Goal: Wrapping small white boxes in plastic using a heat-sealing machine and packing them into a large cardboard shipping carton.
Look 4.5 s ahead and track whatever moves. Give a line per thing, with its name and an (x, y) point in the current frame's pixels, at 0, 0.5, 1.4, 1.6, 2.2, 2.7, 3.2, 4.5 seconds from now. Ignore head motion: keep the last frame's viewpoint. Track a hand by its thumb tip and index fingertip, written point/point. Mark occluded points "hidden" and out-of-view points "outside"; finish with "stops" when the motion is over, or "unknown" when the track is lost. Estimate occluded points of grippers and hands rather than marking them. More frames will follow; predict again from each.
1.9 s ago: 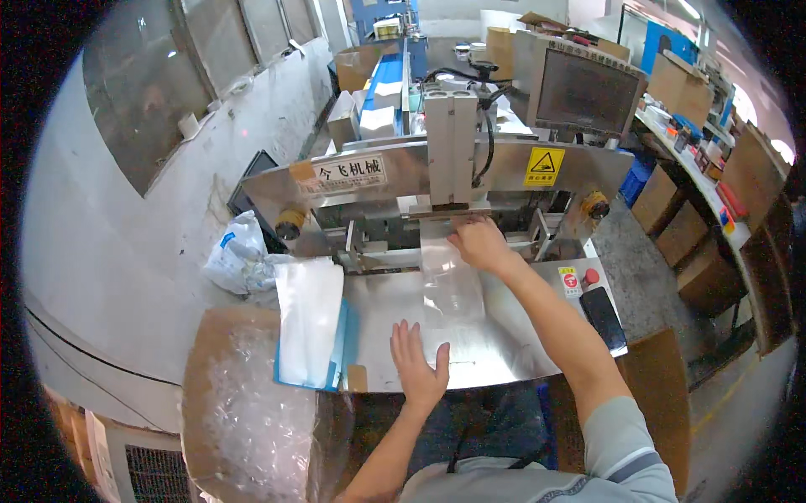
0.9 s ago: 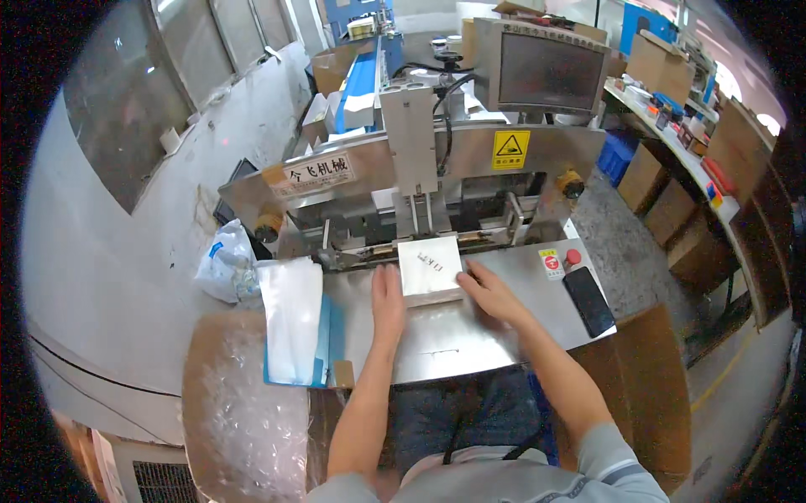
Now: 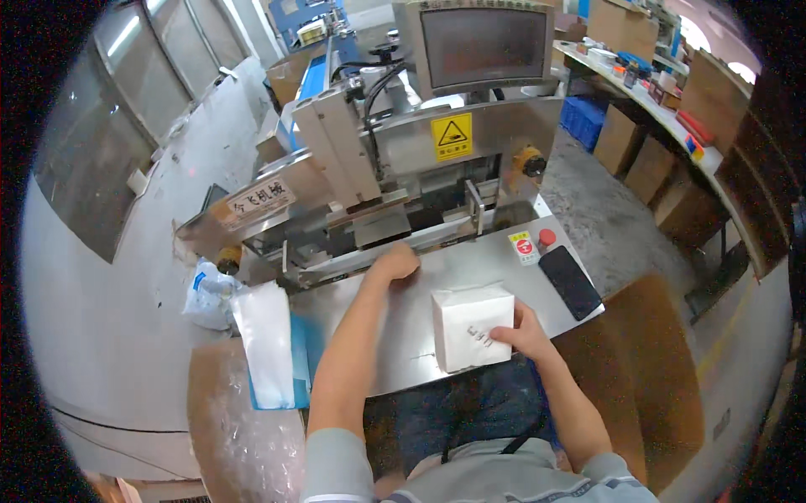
small white box: (474, 328) (472, 327) (645, 398) (616, 417) (614, 421) (612, 409) (610, 411) hidden
left hand: (420, 263)/(415, 267) (243, 362)/(248, 352) (484, 326)/(471, 296) (487, 327)/(475, 298) (489, 327)/(477, 298) (483, 327)/(470, 297) (480, 326)/(469, 296) (488, 339)/(480, 309)
right hand: (493, 334)/(494, 297) (492, 334)/(493, 292) (642, 405)/(655, 387) (619, 419)/(627, 414) (604, 429)/(607, 419) (606, 431)/(625, 403) (603, 432)/(618, 404) (589, 399)/(592, 391)

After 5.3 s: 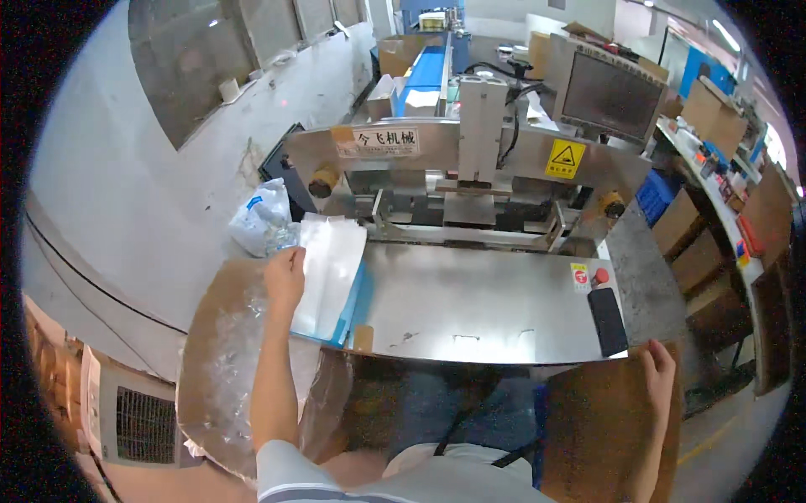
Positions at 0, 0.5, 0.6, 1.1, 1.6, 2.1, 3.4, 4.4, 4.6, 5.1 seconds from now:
clear plastic bag: (325, 274) (473, 340) (477, 339) (481, 371) (487, 368) (485, 364) (467, 248) (471, 256) (469, 256) hidden
left hand: (308, 255)/(303, 254) (461, 343)/(467, 335) (464, 350)/(471, 342) (470, 366)/(465, 370) (482, 363)/(481, 350) (486, 367)/(504, 342) (451, 223)/(450, 222) (477, 324)/(465, 304) (475, 326)/(465, 307) (463, 312)/(430, 285)
right hand: (650, 356)/(654, 343) (486, 350)/(483, 305) (491, 345)/(495, 298) (500, 345)/(505, 344) (501, 358)/(508, 353) (492, 371)/(501, 363) (501, 227)/(503, 228) (479, 237)/(489, 219) (473, 230)/(487, 216) (478, 218)/(486, 215)

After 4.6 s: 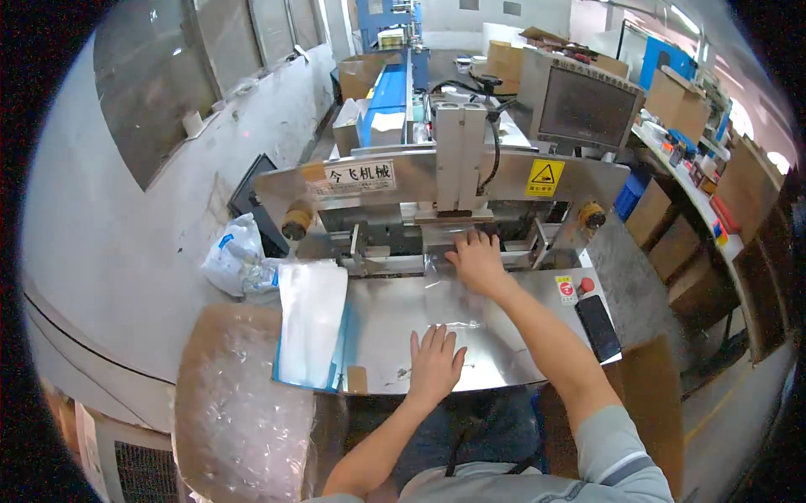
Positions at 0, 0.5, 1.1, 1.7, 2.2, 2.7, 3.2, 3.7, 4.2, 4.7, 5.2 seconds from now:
small white box: hidden (456, 284) (454, 285) (467, 293) (537, 362) (664, 437) outside (571, 493) hidden hidden hidden
left hand: (467, 351)/(455, 333) (455, 340)/(418, 317) (452, 332)/(419, 310) (457, 290)/(439, 288) (451, 274)/(449, 274) (422, 276)/(421, 272) (484, 349)/(482, 332) (495, 356)/(500, 348) (217, 352)/(221, 350) (309, 291)/(280, 281) (296, 285)/(287, 280)
right hand: (455, 254)/(466, 238) (458, 241)/(465, 237) (483, 288)/(485, 278) (481, 306)/(490, 282) (550, 381)/(552, 327) (655, 454)/(679, 428) outside (561, 479)/(560, 474) (620, 421)/(620, 417) (628, 367)/(628, 356) (588, 360)/(588, 342)

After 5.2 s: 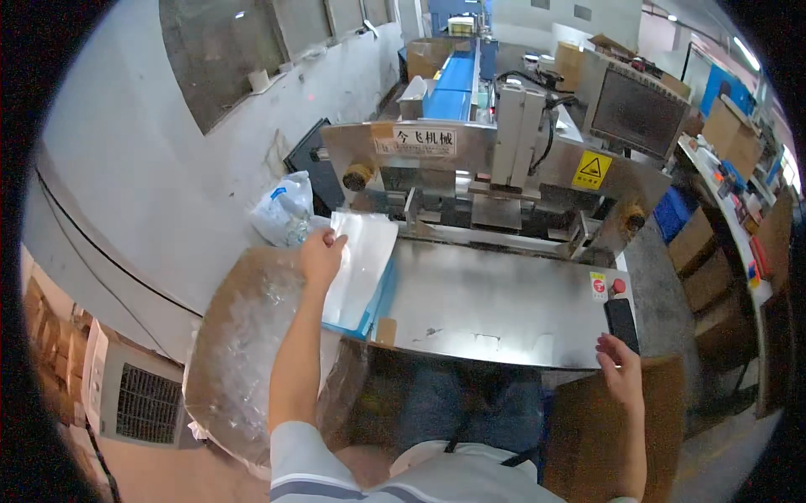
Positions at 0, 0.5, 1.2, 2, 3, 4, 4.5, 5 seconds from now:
clear plastic bag: (356, 268) (453, 292) (506, 364) (490, 274) (491, 256) (491, 256) hidden hidden
left hand: (342, 236)/(333, 231) (423, 286)/(428, 276) (505, 366)/(513, 347) (475, 261)/(469, 262) (478, 264)/(471, 258) (503, 325)/(488, 299) (486, 310)/(453, 281) (483, 305)/(452, 279)
right hand: (605, 356)/(607, 338) (543, 328)/(558, 294) (514, 372)/(522, 366) (523, 268)/(525, 272) (496, 244)/(496, 225) (499, 227)/(501, 210) (496, 222)/(505, 216) (528, 274)/(537, 254)

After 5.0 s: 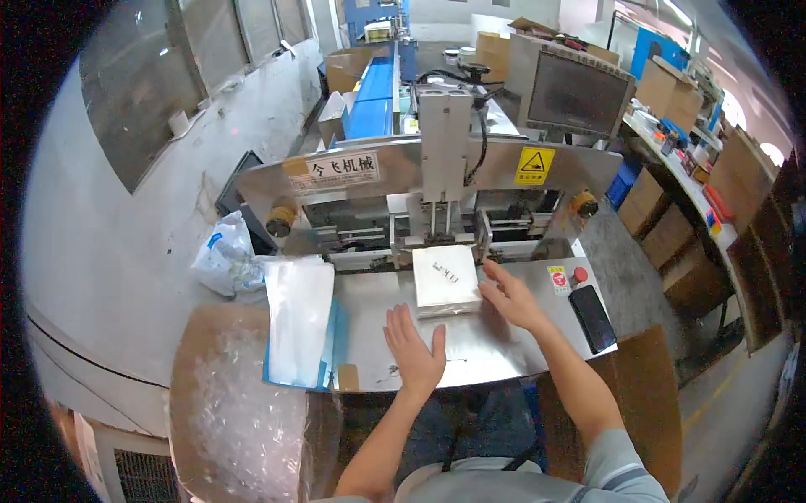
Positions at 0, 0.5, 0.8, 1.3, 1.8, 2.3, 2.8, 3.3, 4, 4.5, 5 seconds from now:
small white box: (446, 279) (445, 277) (474, 329) (561, 353) (643, 450) (595, 474) (594, 478) hidden hidden hidden hidden
clear plastic bag: hidden hidden hidden hidden hidden hidden hidden hidden hidden (298, 314) (490, 378)
left hand: (443, 328)/(406, 309) (433, 274)/(417, 279) (473, 331)/(457, 309) (478, 288)/(467, 272) (435, 261)/(426, 251) (431, 269)/(422, 253) (432, 271)/(421, 256) (478, 302)/(473, 299) (247, 327)/(241, 324) (270, 286)/(269, 280) (471, 381)/(472, 373)
right hand: (484, 287)/(490, 261) (467, 288)/(479, 269) (489, 326)/(507, 267) (579, 373)/(589, 321) (639, 462)/(655, 447) (592, 484)/(596, 480) (579, 479)/(581, 475) (584, 448)/(586, 439) (650, 355)/(654, 344) (629, 349)/(631, 329) (504, 362)/(505, 357)

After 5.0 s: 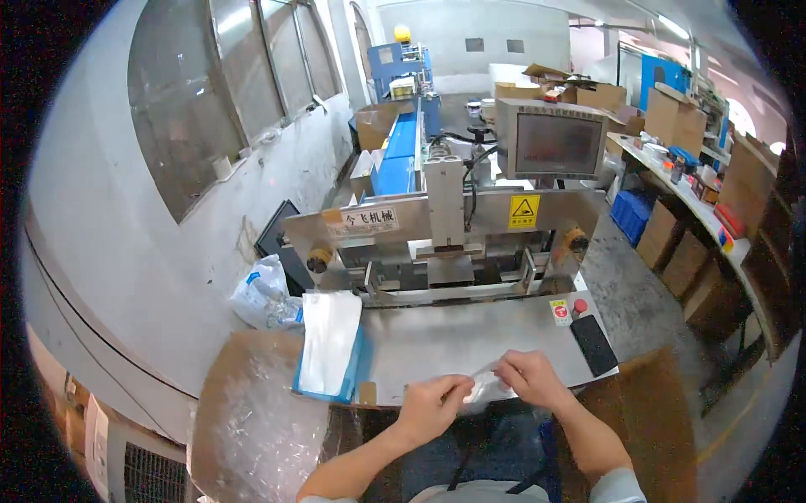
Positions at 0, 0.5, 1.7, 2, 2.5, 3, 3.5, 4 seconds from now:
clear plastic bag: (485, 386) (486, 403) (458, 307) (451, 308) (453, 336) (447, 328) (454, 333) (454, 333)
left hand: (469, 389)/(470, 383) (485, 403)/(487, 387) (440, 282)/(437, 280) (445, 290)/(438, 276) (481, 389)/(461, 364) (481, 397)/(461, 371) (480, 398)/(456, 368) (491, 422)/(484, 396)
right hand: (499, 375)/(502, 371) (492, 404)/(497, 395) (482, 276)/(487, 276) (469, 298)/(469, 280) (462, 336)/(463, 316) (437, 343)/(434, 322) (498, 352)/(502, 330) (526, 379)/(533, 363)

